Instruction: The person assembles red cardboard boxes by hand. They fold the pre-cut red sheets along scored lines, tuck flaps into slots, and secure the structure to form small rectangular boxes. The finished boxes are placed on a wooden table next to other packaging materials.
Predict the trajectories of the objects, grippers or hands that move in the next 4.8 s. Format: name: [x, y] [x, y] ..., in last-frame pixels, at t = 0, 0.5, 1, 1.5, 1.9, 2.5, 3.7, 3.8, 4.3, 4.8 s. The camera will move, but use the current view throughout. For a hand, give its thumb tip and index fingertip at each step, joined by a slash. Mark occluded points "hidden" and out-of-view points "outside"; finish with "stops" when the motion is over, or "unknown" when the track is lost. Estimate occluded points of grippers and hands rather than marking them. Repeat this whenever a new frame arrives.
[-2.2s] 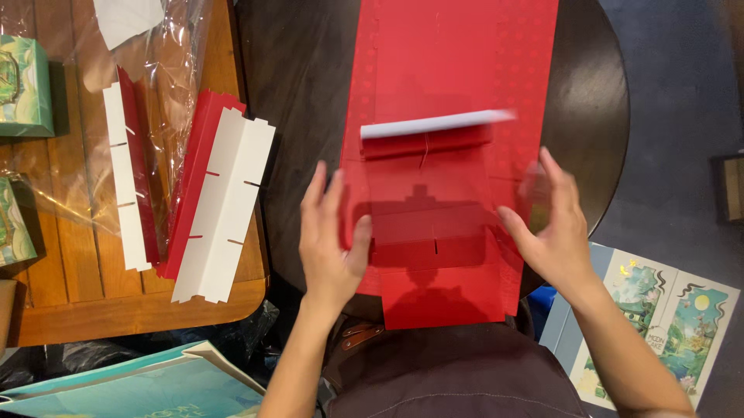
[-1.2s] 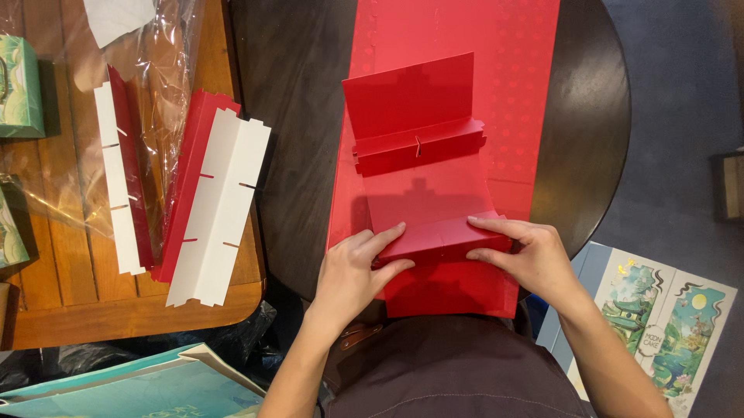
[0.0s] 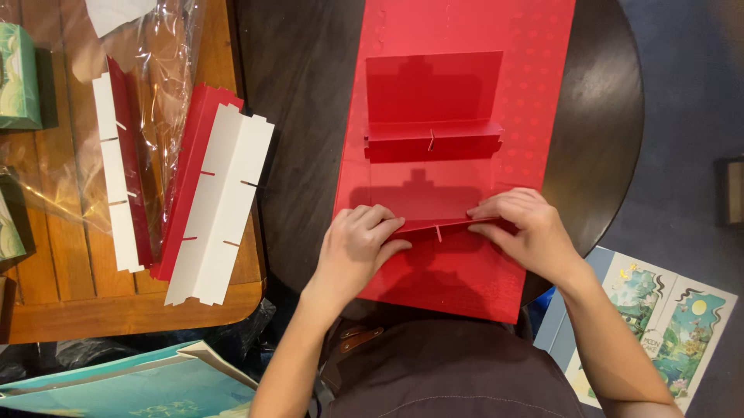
red cardboard divider sheet: [432, 183] [428, 181] [429, 186] [427, 200] [429, 200] [426, 201] [430, 196] [430, 201] [433, 197] [431, 194]
left hand: [407, 244]/[399, 223] [423, 222]/[412, 202] [423, 234]/[405, 203] [425, 253]/[416, 250] [422, 274]/[420, 243] [448, 251]/[445, 245] [472, 296]/[469, 294] [468, 303]/[468, 298] [436, 241]/[438, 227] [436, 244]/[436, 240]
right hand: [478, 231]/[477, 214] [457, 218]/[454, 175] [463, 224]/[461, 196] [470, 246]/[474, 242] [455, 270]/[445, 234] [464, 247]/[447, 225] [463, 243]/[447, 222] [462, 243]/[447, 222] stops

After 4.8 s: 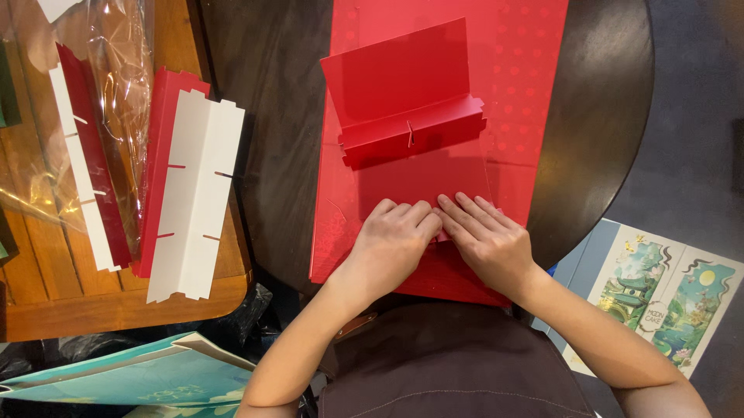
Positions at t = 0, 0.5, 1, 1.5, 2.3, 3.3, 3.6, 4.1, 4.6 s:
red cardboard divider sheet: [420, 180] [419, 180] [418, 175] [417, 175] [418, 184] [409, 183] [442, 193] [455, 192] [455, 194]
left hand: [427, 232]/[427, 228] [422, 235]/[427, 232] [425, 233]/[421, 229] [428, 211]/[436, 208] [405, 141]/[403, 137] [397, 251]/[384, 226] [422, 263]/[422, 241] [424, 262]/[441, 259] [412, 263]/[430, 253]
right hand: [451, 226]/[440, 208] [452, 225]/[438, 207] [451, 227]/[442, 212] [450, 228]/[442, 211] [428, 142]/[426, 118] [503, 232]/[510, 178] [478, 236]/[459, 220] [463, 237]/[446, 233] [461, 240]/[448, 233]

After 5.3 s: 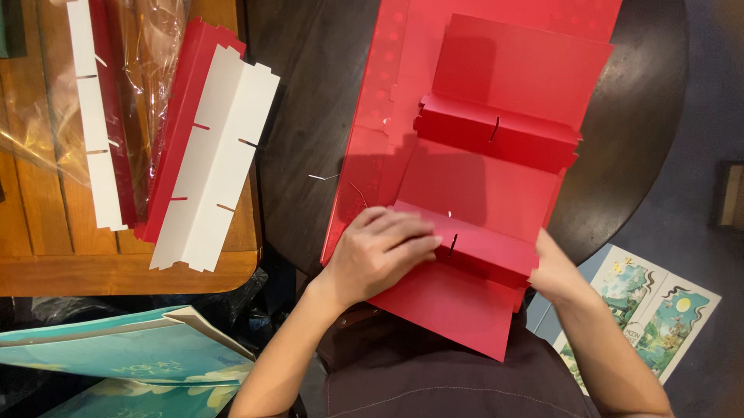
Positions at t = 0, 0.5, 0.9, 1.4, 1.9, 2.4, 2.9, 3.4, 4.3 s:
red cardboard divider sheet: [477, 189] [490, 177] [467, 184] [453, 196] [385, 48] [349, 24] [347, 13] stops
red cardboard divider sheet with white back: hidden hidden hidden hidden hidden hidden outside outside [486, 112]
white slotted divider strip: [215, 161] [215, 161] [215, 161] [215, 161] [215, 161] [195, 177] [291, 202] stops
left hand: [427, 252]/[437, 233] [426, 243]/[435, 202] [414, 223]/[423, 210] [416, 250]/[422, 237] [277, 121]/[273, 100] [311, 75]/[312, 63] [409, 183]/[418, 159] [415, 139]/[425, 111] [430, 221]/[443, 214]
right hand: [491, 252]/[479, 232] [659, 85]/[680, 51] [508, 263]/[502, 199] [514, 246]/[500, 226] [545, 139]/[582, 88] [507, 7]/outside outside [667, 34]/outside [522, 239]/[519, 221]

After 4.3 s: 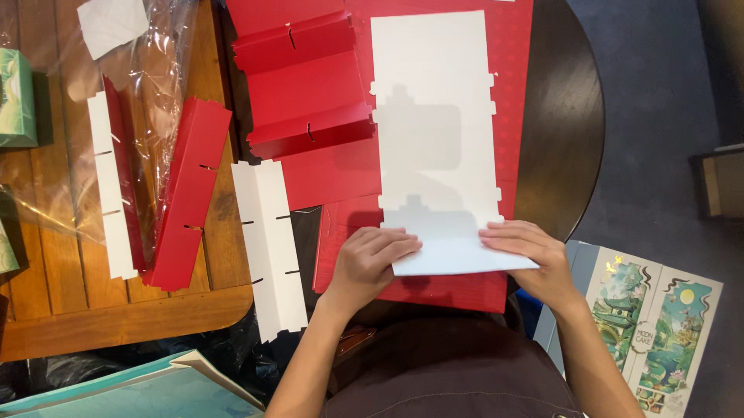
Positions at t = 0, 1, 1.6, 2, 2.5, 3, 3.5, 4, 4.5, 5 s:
red cardboard divider sheet with white back: [436, 151] [436, 149] [436, 147] [437, 144] [436, 142] [470, 145] [450, 187] [446, 207] [445, 204] [442, 210]
left hand: [404, 251]/[413, 243] [409, 210]/[428, 183] [427, 225]/[434, 201] [429, 214]/[432, 201] [436, 211]/[434, 203] [469, 212]/[489, 184] [461, 112]/[455, 87] [433, 143]/[428, 142] [431, 149]/[425, 136] [413, 161]/[419, 154]
right hand: [492, 256]/[485, 240] [473, 208]/[484, 180] [463, 221]/[462, 194] [466, 216]/[461, 195] [465, 211]/[463, 197] [555, 199]/[549, 177] [507, 115]/[509, 91] [494, 150]/[497, 149] [483, 147]/[484, 136] [460, 156]/[456, 147]

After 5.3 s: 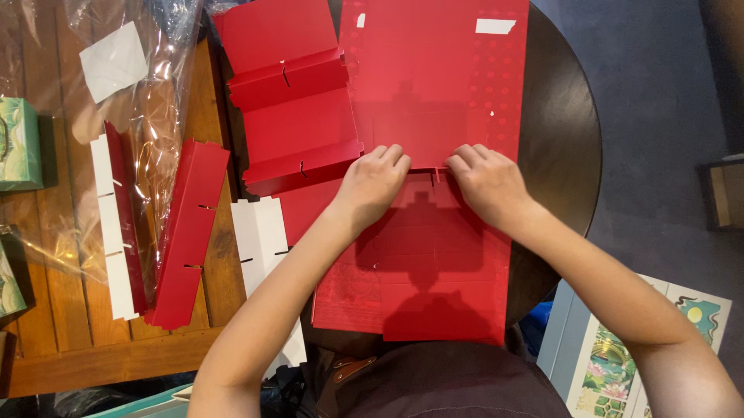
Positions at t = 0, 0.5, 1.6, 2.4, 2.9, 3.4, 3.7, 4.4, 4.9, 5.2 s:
red cardboard divider sheet with white back: [439, 223] [439, 222] [440, 219] [443, 201] [456, 159] [437, 157] [451, 184] [456, 196] [458, 211] [458, 205]
left hand: [394, 175]/[399, 168] [439, 159]/[426, 161] [421, 165]/[420, 140] [394, 145]/[392, 138] [451, 209]/[456, 143] [463, 266]/[472, 183] [462, 258]/[472, 188] [461, 235]/[460, 217] [462, 241]/[455, 221] [463, 246]/[451, 234]
right hand: [456, 171]/[454, 163] [446, 168]/[451, 163] [442, 165]/[450, 161] [491, 230]/[541, 176] [497, 229]/[527, 177] [477, 255]/[484, 212] [479, 256]/[474, 234] [513, 230]/[508, 215] [516, 250]/[518, 216] [505, 255]/[505, 233]

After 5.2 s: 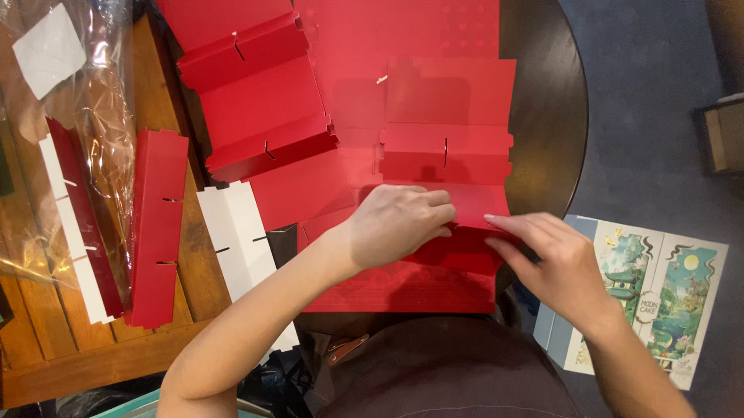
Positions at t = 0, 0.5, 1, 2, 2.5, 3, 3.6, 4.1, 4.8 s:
red cardboard divider sheet with white back: [444, 192] [445, 199] [441, 203] stops
left hand: [450, 236]/[438, 224] [430, 242]/[434, 237] [409, 251]/[419, 234] [438, 271]/[438, 257] [446, 253]/[448, 244] [382, 232]/[402, 210] [438, 250]/[432, 250] [441, 242]/[436, 236] [370, 173]/[364, 170]
right hand: [496, 242]/[495, 219] [476, 253]/[473, 243] [476, 259]/[465, 236] [463, 258]/[457, 234] [458, 254]/[459, 242] [463, 257]/[452, 234] stops

